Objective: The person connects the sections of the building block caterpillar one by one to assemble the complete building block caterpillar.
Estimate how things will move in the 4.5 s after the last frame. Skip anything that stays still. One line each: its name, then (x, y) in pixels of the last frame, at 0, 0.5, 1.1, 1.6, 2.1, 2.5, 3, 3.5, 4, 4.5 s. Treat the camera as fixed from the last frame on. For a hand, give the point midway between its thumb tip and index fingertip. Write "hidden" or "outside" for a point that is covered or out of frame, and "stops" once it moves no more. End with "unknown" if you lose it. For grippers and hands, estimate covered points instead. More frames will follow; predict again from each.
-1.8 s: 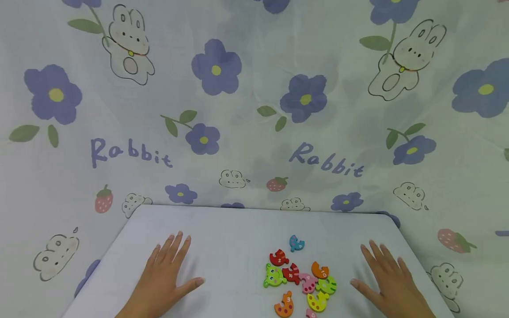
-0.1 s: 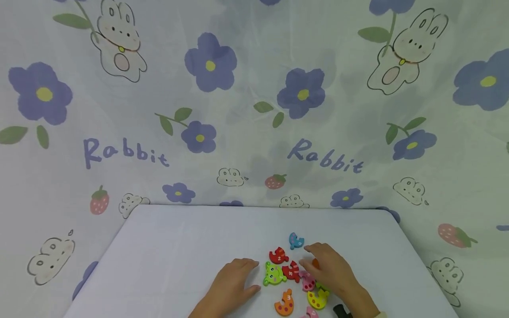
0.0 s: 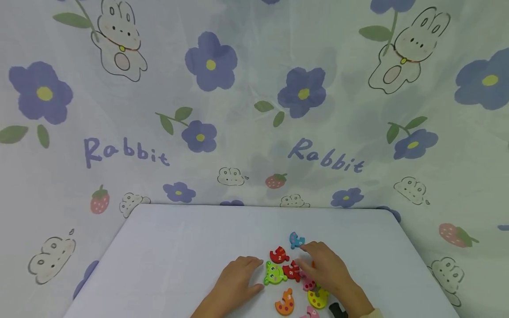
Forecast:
green caterpillar head block: (274, 273) (274, 273) (273, 276) (259, 274) (227, 269) (222, 266) (222, 267) (226, 271) (229, 271) (232, 271)
red caterpillar body block: (279, 255) (279, 255) (278, 255) (279, 255) (278, 255) (278, 254) (280, 254) (276, 258) (269, 260) (263, 263)
left hand: (258, 280) (267, 280) (265, 280) (251, 279) (217, 273) (214, 271) (214, 272) (220, 274) (221, 276) (224, 276)
right hand: (293, 260) (278, 258) (272, 257) (273, 259) (274, 259) (275, 257) (275, 256) (270, 262) (263, 266) (256, 269)

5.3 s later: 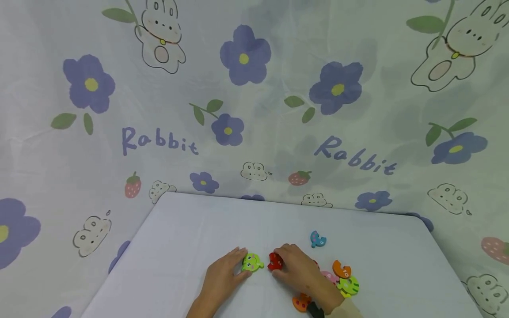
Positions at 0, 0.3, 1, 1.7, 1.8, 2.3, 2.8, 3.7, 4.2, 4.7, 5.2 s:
red caterpillar body block: (276, 261) (273, 260) (266, 262) stops
right hand: (268, 267) (265, 266) (258, 268) (257, 269) (257, 269) (258, 270) (257, 270) (256, 269) (256, 269) (260, 269) (282, 267)

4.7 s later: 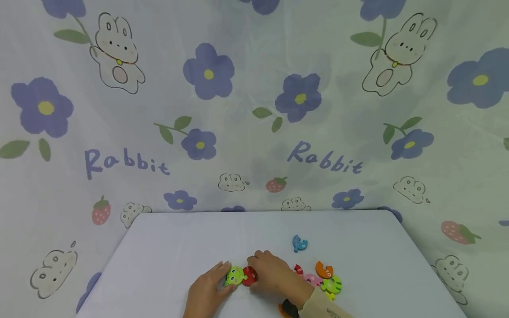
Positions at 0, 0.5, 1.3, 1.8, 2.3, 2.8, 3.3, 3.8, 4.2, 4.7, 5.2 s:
right hand: (244, 281) (265, 276) (284, 283) (289, 283) (293, 283) (301, 279) (315, 273) (317, 276) (304, 292) (284, 309) (279, 310)

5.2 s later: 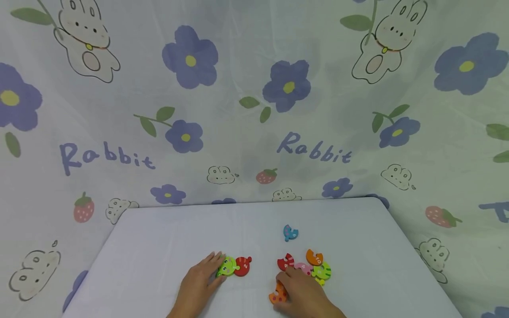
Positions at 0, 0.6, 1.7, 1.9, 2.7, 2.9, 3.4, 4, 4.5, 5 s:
red caterpillar body block: (243, 267) (242, 268) (242, 269) (240, 271) (240, 271) (240, 271) (237, 275) stops
orange block with red dots: (278, 294) (278, 289) (276, 283) (276, 283) (273, 280) (269, 278) (255, 272) (248, 272) stops
right hand: (270, 300) (268, 298) (267, 290) (268, 289) (265, 285) (260, 283) (245, 276) (240, 275) stops

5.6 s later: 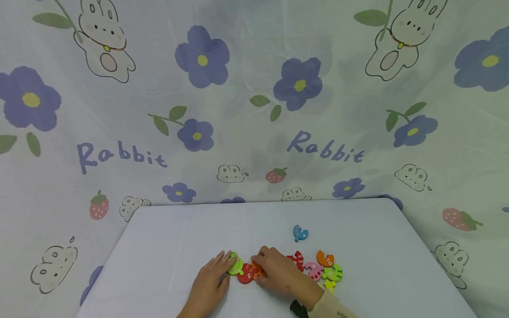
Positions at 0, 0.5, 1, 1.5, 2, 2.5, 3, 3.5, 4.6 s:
right hand: (248, 276) (247, 276) (248, 276) (250, 275) (252, 275) (256, 275) (265, 273) (281, 269) (310, 263)

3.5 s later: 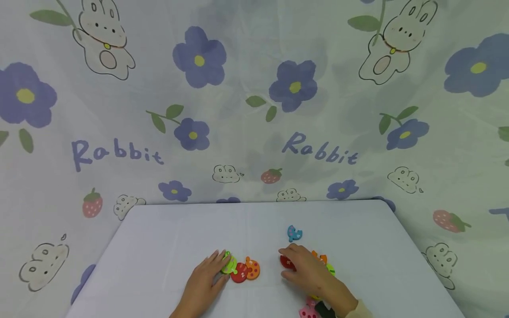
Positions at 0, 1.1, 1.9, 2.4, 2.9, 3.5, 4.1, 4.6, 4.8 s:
right hand: (275, 268) (304, 263) (315, 261) (319, 261) (320, 262) (320, 266) (318, 268) (315, 272) (312, 274)

